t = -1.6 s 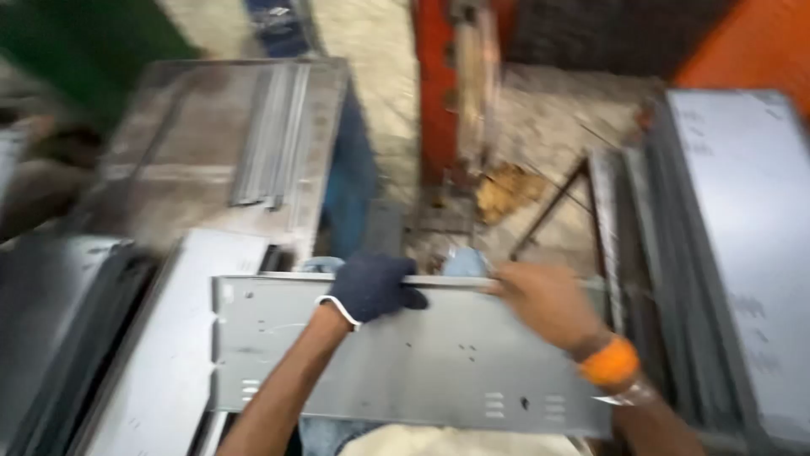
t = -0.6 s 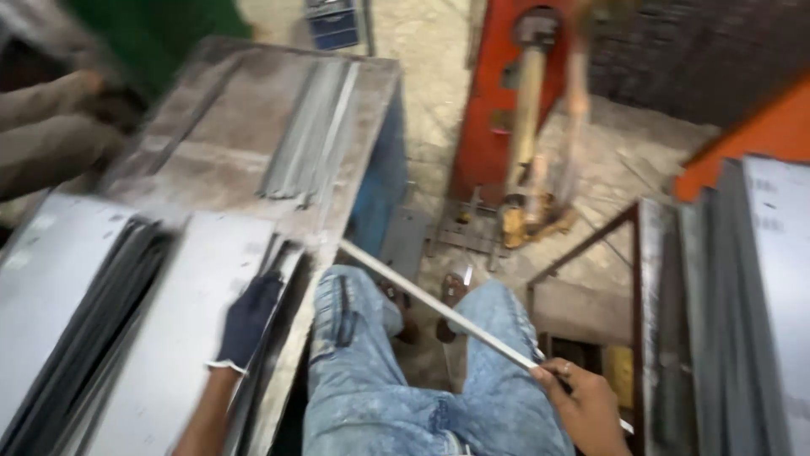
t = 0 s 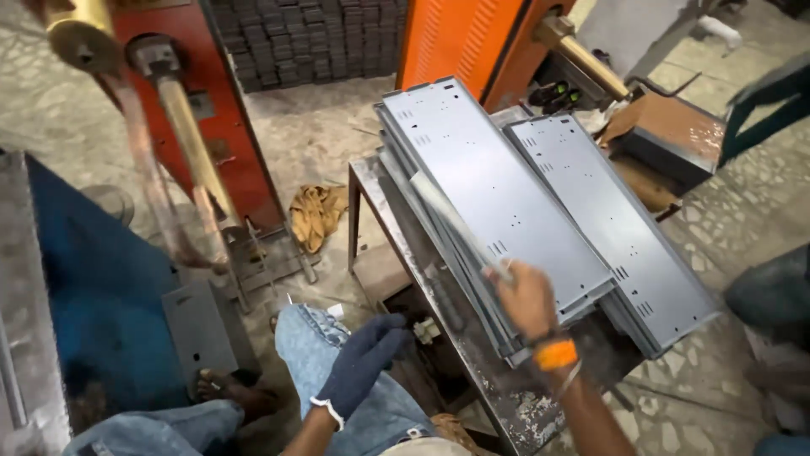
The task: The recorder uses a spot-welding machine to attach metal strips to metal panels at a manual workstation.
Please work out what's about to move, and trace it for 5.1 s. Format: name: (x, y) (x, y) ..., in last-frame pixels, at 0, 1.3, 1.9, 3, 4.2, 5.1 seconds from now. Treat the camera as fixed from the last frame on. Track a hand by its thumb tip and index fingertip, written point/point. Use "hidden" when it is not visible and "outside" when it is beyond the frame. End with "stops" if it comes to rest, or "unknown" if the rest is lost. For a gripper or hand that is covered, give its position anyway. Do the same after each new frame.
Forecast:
gray vented metal panel: (494, 196) (494, 196) (477, 228) (263, 293) (302, 242) (299, 258)
long metal spacer bar: (466, 234) (578, 225) (541, 200) (379, 173) (261, 180) (248, 191)
left hand: (396, 334)/(404, 320) (489, 307)/(476, 280) (401, 245)/(433, 243) (265, 408)/(263, 379) (97, 410)/(127, 388) outside
right hand: (484, 271)/(494, 274) (555, 203)/(562, 204) (538, 242)/(541, 241) (429, 218)/(414, 190) (267, 188)/(275, 176) (267, 192)/(269, 183)

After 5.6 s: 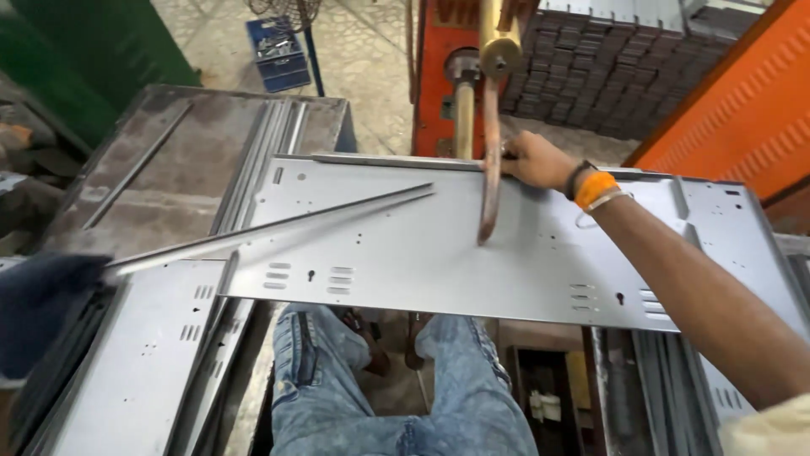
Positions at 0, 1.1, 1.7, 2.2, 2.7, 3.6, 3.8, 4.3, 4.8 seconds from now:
gray vented metal panel: (462, 243) (477, 250) (472, 255) (451, 252) (477, 314) (558, 342) (579, 341) (623, 337) (573, 324)
long metal spacer bar: (487, 166) (482, 163) (477, 166) (465, 171) (495, 219) (571, 242) (584, 245) (626, 238) (584, 227)
thin metal channel strip: (272, 228) (455, 168) (450, 171) (448, 177) (481, 224) (557, 246) (570, 251) (618, 245) (569, 233)
left hand: (123, 249)/(132, 237) (303, 170)/(304, 161) (307, 175)/(310, 146) (306, 173)/(305, 167) (332, 218)/(329, 211) (404, 237)/(398, 232) (418, 243)/(409, 242) (436, 215)/(446, 194) (425, 229)/(421, 210)
right hand: (492, 163)/(504, 165) (491, 178)/(495, 167) (477, 177)/(489, 170) (516, 180)/(530, 179) (552, 238)/(568, 235) (614, 257)/(644, 256) (620, 267)/(653, 262) (666, 249)/(708, 250) (621, 243)/(657, 241)

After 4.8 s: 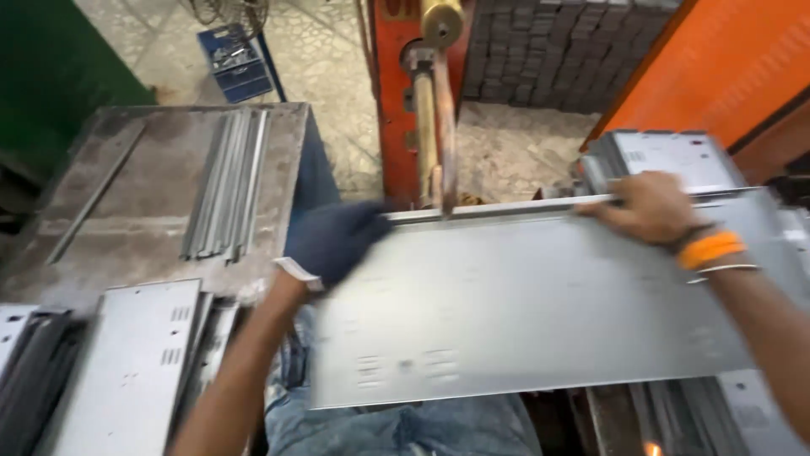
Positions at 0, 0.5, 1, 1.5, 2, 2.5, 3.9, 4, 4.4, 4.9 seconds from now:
gray vented metal panel: (544, 301) (413, 311) (404, 302) (389, 311) (353, 324) (316, 320) (351, 368) (356, 378) (349, 402) (350, 409)
long metal spacer bar: (544, 204) (407, 215) (403, 208) (390, 219) (348, 227) (308, 231) (355, 273) (354, 284) (360, 309) (380, 317)
thin metal channel strip: (532, 212) (400, 222) (396, 215) (385, 225) (341, 234) (302, 238) (349, 280) (348, 290) (354, 314) (355, 320)
left hand: (385, 223)/(381, 205) (238, 248)/(236, 230) (242, 237)/(218, 194) (363, 183)/(348, 160) (398, 237)/(383, 196) (366, 233)/(353, 204) (415, 289)/(393, 242) (422, 312)/(401, 262) (400, 346)/(395, 289) (404, 342)/(394, 292)
right hand: (584, 216)/(621, 210) (528, 208)/(541, 208) (516, 215)/(522, 215) (497, 219)/(516, 226) (474, 228)/(492, 228) (483, 223)/(479, 217) (508, 262)/(506, 254) (500, 291)/(500, 273) (443, 334)/(441, 310) (453, 316)/(450, 309)

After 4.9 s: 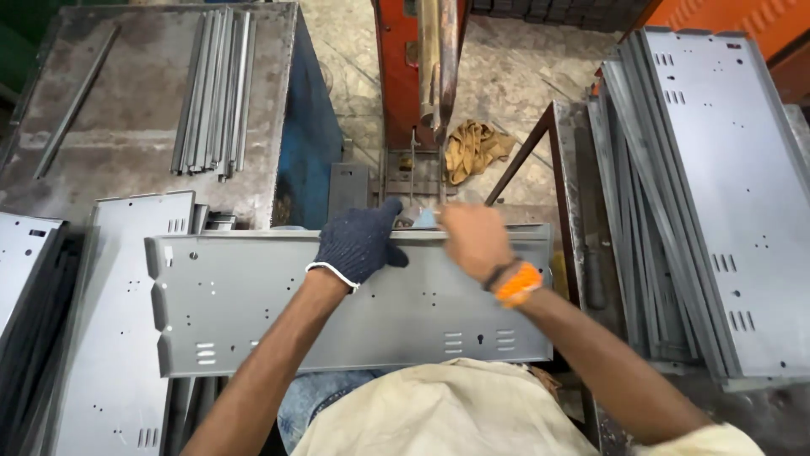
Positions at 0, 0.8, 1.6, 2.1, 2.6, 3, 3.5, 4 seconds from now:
gray vented metal panel: (354, 304) (100, 397) (114, 296) stops
gray vented metal panel: (740, 196) (740, 196) (740, 196) (760, 196) (660, 193) (509, 171) (457, 152) (411, 154)
long metal spacer bar: (380, 233) (363, 266) (636, 203) (689, 175) (796, 97) (608, 82) (605, 127) (444, 97)
left hand: (405, 257)/(394, 208) (47, 341)/(23, 346) (573, 279)/(579, 274) (606, 272)/(605, 283) (598, 241)/(594, 229) (450, 257)/(448, 234) (415, 225)/(444, 213) (383, 221)/(395, 214)
right hand: (455, 232)/(452, 226) (439, 316)/(444, 315) (628, 267)/(650, 272) (671, 223)/(690, 227) (754, 199)/(736, 206) (592, 194)/(577, 184) (691, 180)/(700, 174) (480, 100)/(501, 76)

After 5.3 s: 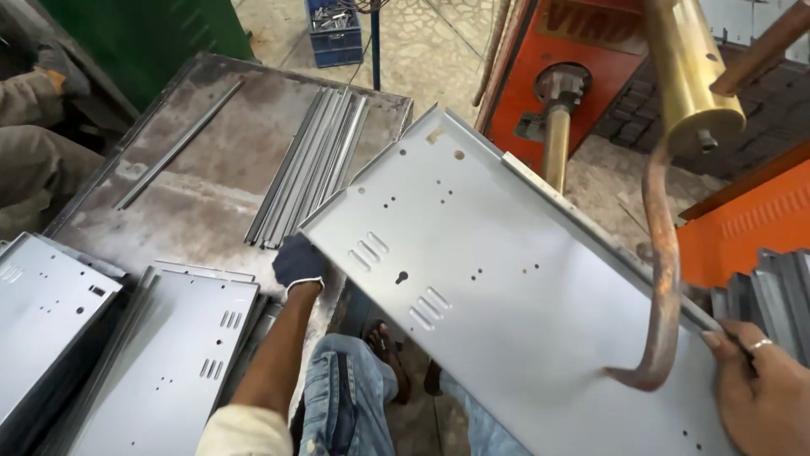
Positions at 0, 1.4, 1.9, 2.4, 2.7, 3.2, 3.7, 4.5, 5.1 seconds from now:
gray vented metal panel: (557, 317) (557, 319) (561, 353) (555, 357) (587, 391) (583, 376) (575, 377) (572, 377) (583, 399)
long metal spacer bar: (633, 266) (635, 267) (649, 278) (588, 244) (594, 249) (632, 268) (602, 263) (612, 262) (609, 273)
thin metal channel strip: hidden (320, 178) (302, 208) (405, 245) (527, 289) (595, 268) (576, 266) (585, 266) (589, 278)
left hand: (313, 244)/(309, 246) (319, 268)/(303, 260) (236, 277)/(247, 260) unknown
right hand: (710, 334)/(719, 332) (692, 321)/(700, 311) (697, 306)/(690, 286) (657, 257)/(649, 246) (652, 260)/(640, 249) (659, 275)/(658, 257) (637, 271)/(637, 255) (641, 273)/(645, 259) (668, 288)/(685, 297)

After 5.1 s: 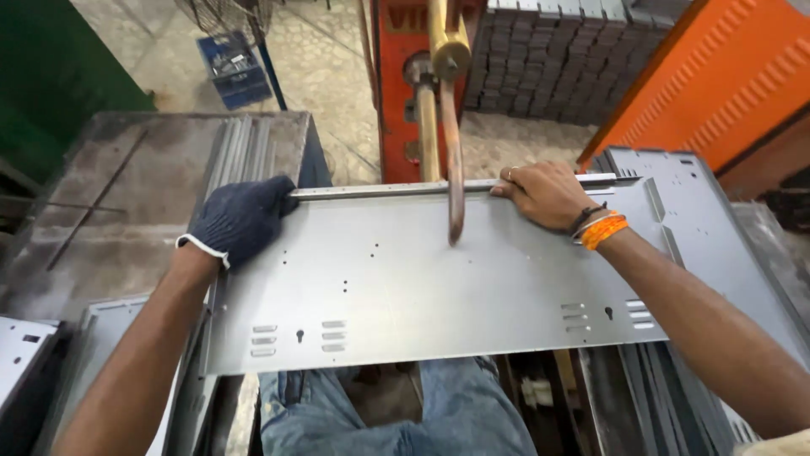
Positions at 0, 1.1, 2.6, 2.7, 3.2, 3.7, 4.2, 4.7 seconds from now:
gray vented metal panel: (443, 276) (533, 329) (462, 325) (428, 325) (373, 332) (387, 333) (282, 347) (296, 340)
long metal spacer bar: (449, 186) (532, 232) (481, 226) (439, 226) (392, 237) (400, 238) (299, 247) (307, 247)
thin metal channel strip: (437, 194) (526, 238) (467, 232) (432, 233) (385, 243) (393, 244) (292, 255) (301, 254)
left hand: (283, 207)/(288, 197) (378, 245)/(373, 243) (322, 243)/(318, 228) (276, 246)/(269, 232) (381, 259)/(381, 223) (420, 253)/(413, 248) (343, 254)/(330, 250) (336, 257)/(326, 250)
right hand: (496, 188)/(515, 194) (575, 245)/(595, 232) (531, 238)/(550, 223) (524, 236)/(537, 222) (503, 234)/(510, 239) (498, 240)/(512, 240) (493, 246)/(491, 230) (501, 242)/(489, 232)

